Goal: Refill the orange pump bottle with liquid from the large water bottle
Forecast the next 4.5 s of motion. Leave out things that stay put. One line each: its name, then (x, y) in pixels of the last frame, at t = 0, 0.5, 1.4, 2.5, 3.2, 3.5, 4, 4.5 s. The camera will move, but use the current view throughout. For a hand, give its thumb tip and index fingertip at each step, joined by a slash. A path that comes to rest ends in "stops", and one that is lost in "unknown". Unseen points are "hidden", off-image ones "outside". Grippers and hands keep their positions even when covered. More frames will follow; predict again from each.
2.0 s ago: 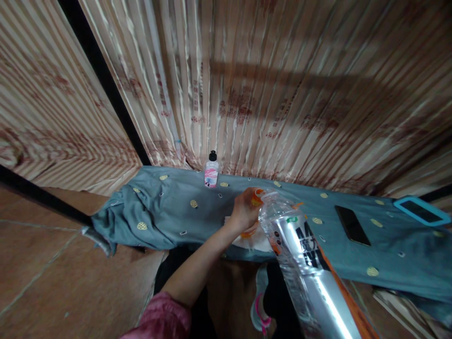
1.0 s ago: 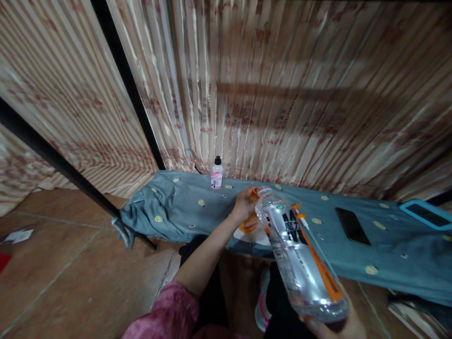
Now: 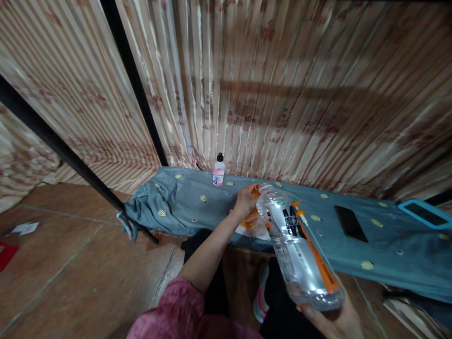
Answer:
right hand: (300, 294)/(310, 267) (304, 297)/(316, 271) stops

